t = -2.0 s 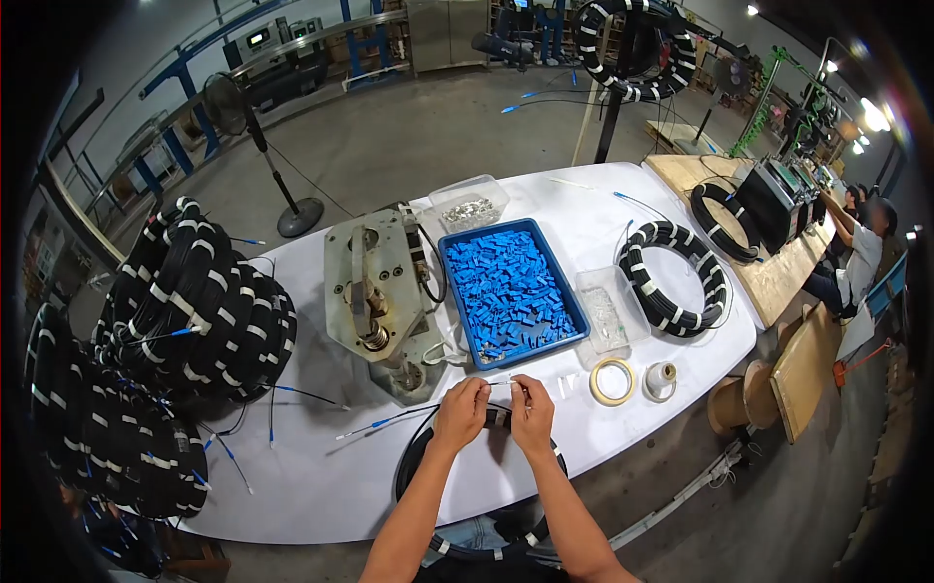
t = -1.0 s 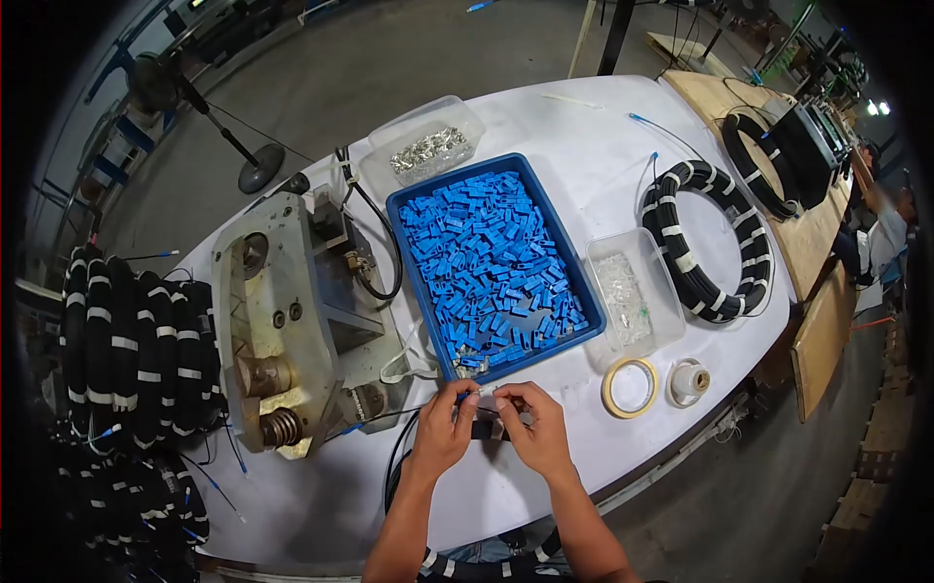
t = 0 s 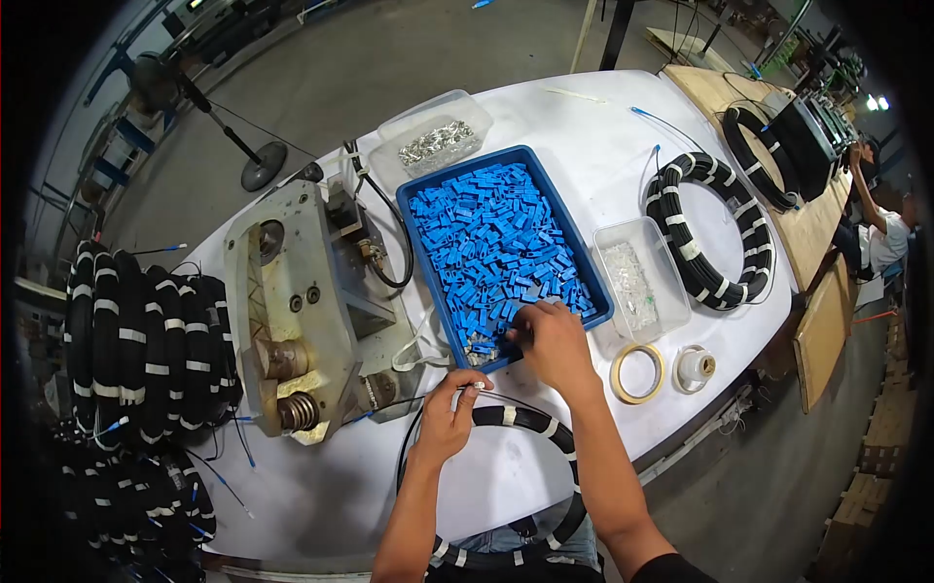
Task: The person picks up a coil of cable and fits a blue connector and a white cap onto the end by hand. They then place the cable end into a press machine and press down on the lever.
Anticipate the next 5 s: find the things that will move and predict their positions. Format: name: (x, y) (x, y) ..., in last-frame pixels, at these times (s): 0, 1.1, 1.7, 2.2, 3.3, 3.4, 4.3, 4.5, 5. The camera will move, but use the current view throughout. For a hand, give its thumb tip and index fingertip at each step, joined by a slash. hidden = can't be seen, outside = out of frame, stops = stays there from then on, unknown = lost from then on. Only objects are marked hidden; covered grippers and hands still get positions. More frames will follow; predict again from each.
black cable coil with white tape: (492, 487) (493, 525) (489, 527) (488, 528) (488, 523) (486, 525) (488, 517) stops
blue connector housing: (512, 334) (460, 479) (458, 473) (456, 475) (463, 466) (460, 473) (460, 438) (472, 430) (475, 414)
left hand: (474, 386)/(478, 382) (450, 463)/(454, 458) (446, 458)/(453, 454) (446, 455)/(455, 449) (448, 449)/(459, 442) (447, 449)/(457, 440) (451, 441)/(452, 439) (456, 438)/(453, 436) (455, 437)/(453, 425)
right hand: (517, 336)/(522, 331) (466, 484)/(464, 474) (459, 481)/(464, 466) (457, 482)/(476, 452) (471, 472)/(475, 450) (468, 475)/(462, 463) (461, 454)/(456, 439) (470, 439)/(467, 428) (472, 418)/(469, 408)

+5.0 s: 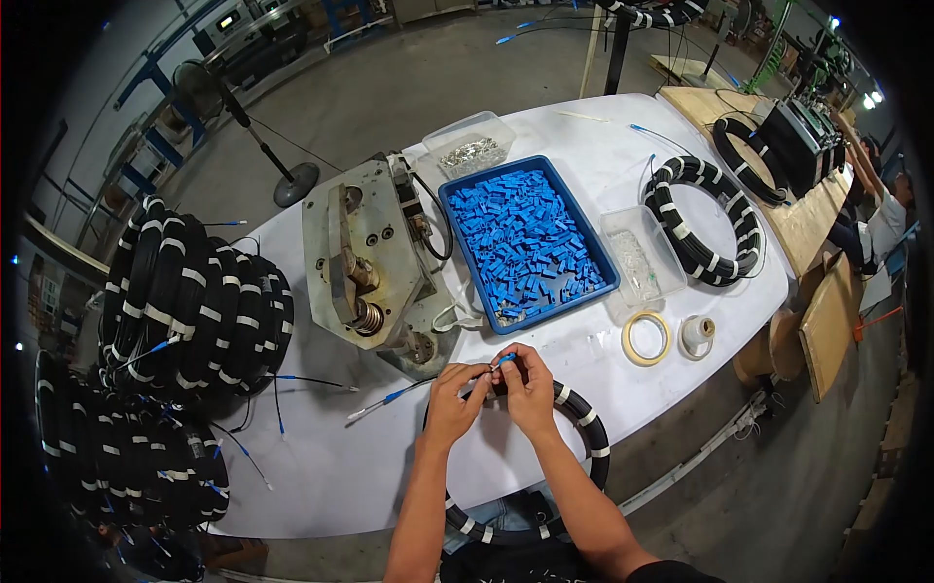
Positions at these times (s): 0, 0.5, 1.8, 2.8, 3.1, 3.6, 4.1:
right hand: (504, 362)/(501, 353) (495, 373)/(496, 350) (493, 372)/(494, 366) (516, 346)/(511, 345) stops

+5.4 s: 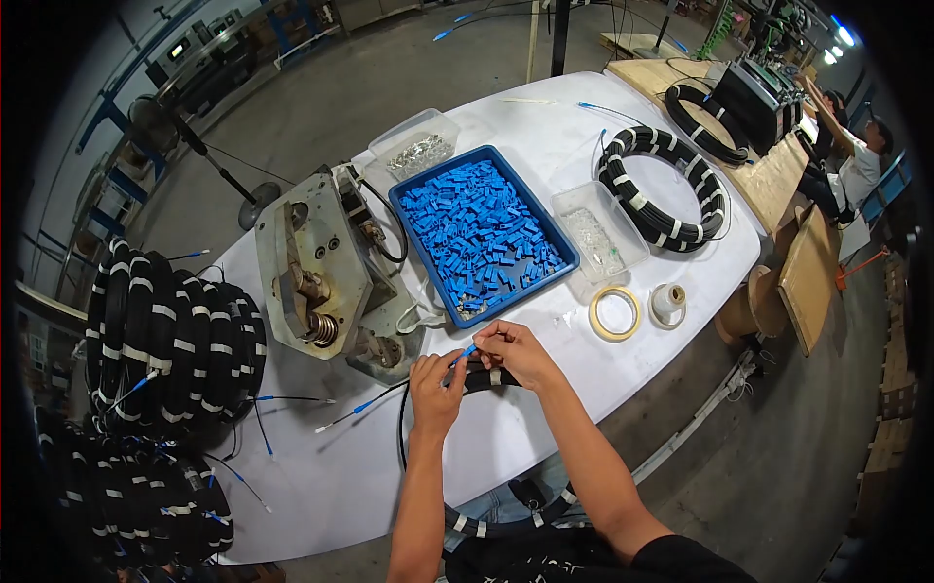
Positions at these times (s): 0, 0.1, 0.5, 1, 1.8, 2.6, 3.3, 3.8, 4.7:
black cable coil with white tape: (496, 452) (496, 452) (497, 452) (496, 452) (496, 452) (511, 450) (569, 396) (583, 364) (576, 365)
blue connector housing: (470, 350) (470, 350) (469, 350) (469, 351) (469, 352) (496, 348) (582, 294) (598, 283) (581, 281)
left hand: (464, 361)/(461, 354) (464, 361)/(462, 354) (465, 361)/(463, 353) (463, 363)/(460, 355) (464, 364)/(461, 355) (486, 362)/(489, 345) (570, 308)/(569, 287) (589, 291)/(591, 277) (577, 285)/(574, 283)
right hand: (477, 341)/(478, 340) (477, 341)/(478, 341) (477, 340)/(478, 341) (476, 342)/(478, 342) (476, 343)/(476, 343) (501, 348)/(504, 338) (582, 299)/(598, 290) (600, 291)/(608, 288) (593, 257)/(590, 260)

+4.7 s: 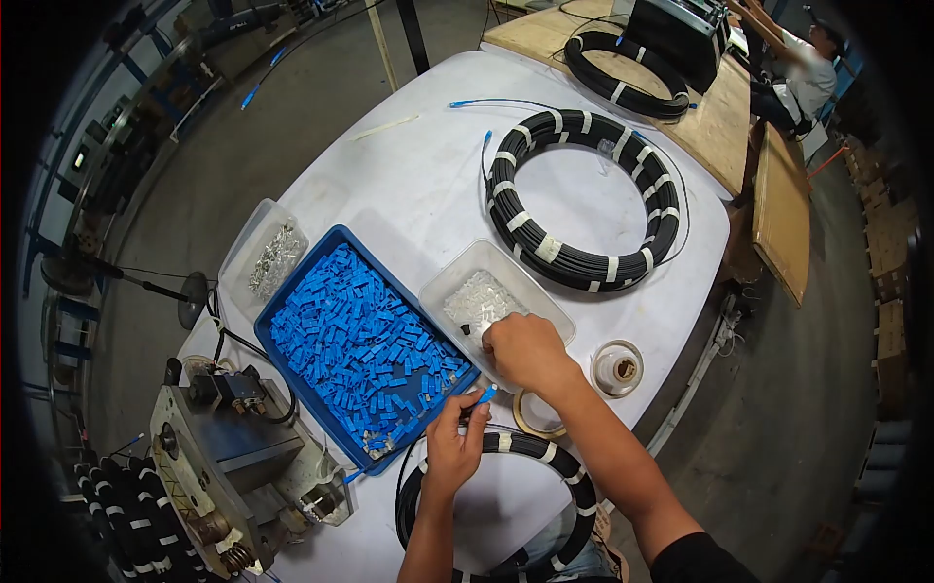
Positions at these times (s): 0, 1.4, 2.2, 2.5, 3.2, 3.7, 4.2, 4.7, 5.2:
blue connector housing: (487, 395) (470, 403) stops
right hand: (500, 350)/(498, 349) (484, 401)/(477, 386) (489, 401)/(483, 389) (492, 397)/(491, 382) (516, 357)/(511, 350) (497, 337)/(489, 334) (496, 349)/(485, 337) (498, 344)/(495, 342) (496, 347)/(497, 344)

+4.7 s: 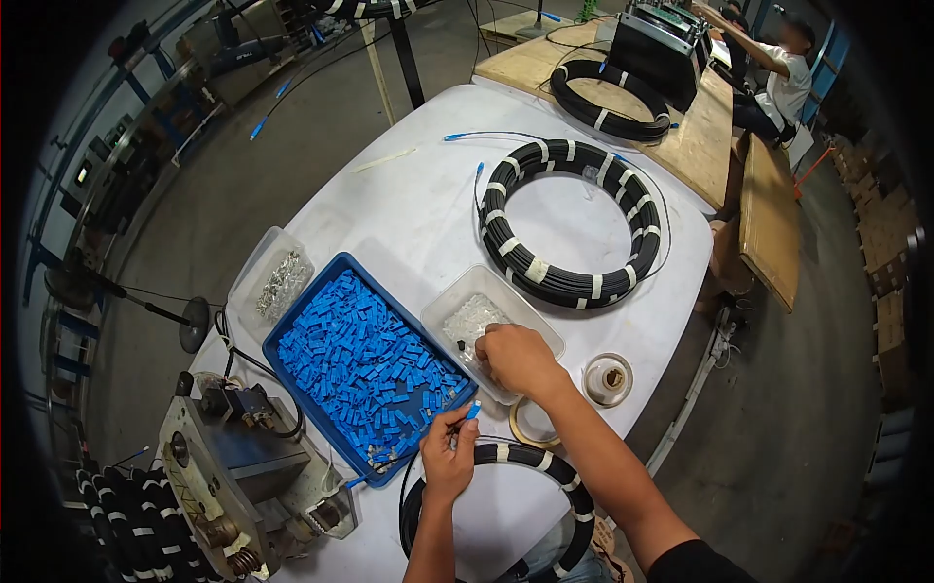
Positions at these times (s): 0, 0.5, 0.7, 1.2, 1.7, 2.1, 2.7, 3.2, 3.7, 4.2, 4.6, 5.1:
black cable coil with white tape: (498, 514) (497, 515) (497, 516) (491, 519) (489, 520) (489, 521) (490, 522) (487, 523) (486, 524) (485, 525) (487, 526) (488, 537)
blue connector housing: (473, 411) (472, 411) (471, 411) (461, 413) (464, 415) (466, 415) (467, 414) (464, 413) (452, 410) (456, 412) (459, 416) (468, 423)
small white cap: hidden hidden (477, 374) (462, 402) (466, 404) (466, 407) (468, 405) (464, 404) (450, 399) (457, 401) (461, 406) (471, 414)
left hand: (472, 422)/(468, 411) (471, 421)/(466, 413) (470, 421)/(466, 413) (457, 427)/(453, 416) (461, 427)/(458, 415) (463, 426)/(461, 414) (463, 426)/(462, 415) (459, 426)/(460, 415) (449, 426)/(456, 423) (455, 426)/(459, 423) (459, 428)/(463, 426) (464, 435)/(467, 437)
right hand: (494, 359)/(491, 358) (491, 361)/(492, 359) (488, 375)/(489, 372) (474, 405)/(463, 392) (479, 407)/(470, 375) (479, 406)/(467, 382) (478, 404)/(472, 389) (474, 407)/(467, 388) (458, 416)/(456, 393) (462, 418)/(461, 397) (467, 420)/(465, 404) (476, 441)/(472, 414)

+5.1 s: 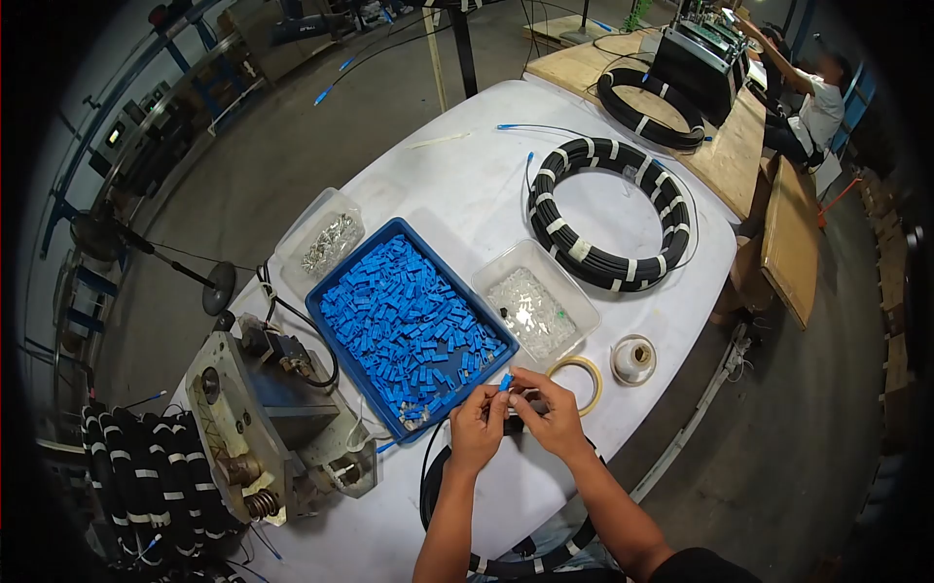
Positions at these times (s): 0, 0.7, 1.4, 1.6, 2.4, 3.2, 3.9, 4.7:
black cable coil with white tape: (514, 497) (477, 557) (460, 565) (460, 564) (441, 564) (434, 574) (432, 575) (420, 573)
blue connector housing: (506, 382) (440, 454) (410, 488) (418, 477) hidden (475, 495) (497, 511) (475, 481)
left hand: (502, 394)/(504, 396) (436, 467)/(436, 456) (414, 508)/(387, 484) (404, 531)/(348, 522) (400, 524)/(374, 504) (404, 526)/(378, 506) (395, 528)/(348, 505) (354, 510)/(354, 501)
right hand: (512, 399)/(512, 372) (444, 468)/(435, 449) (407, 492)/(388, 478) (410, 484)/(400, 474) (451, 496)/(452, 488) (385, 492)/(389, 486) (416, 487)/(403, 478) (381, 503)/(371, 489)

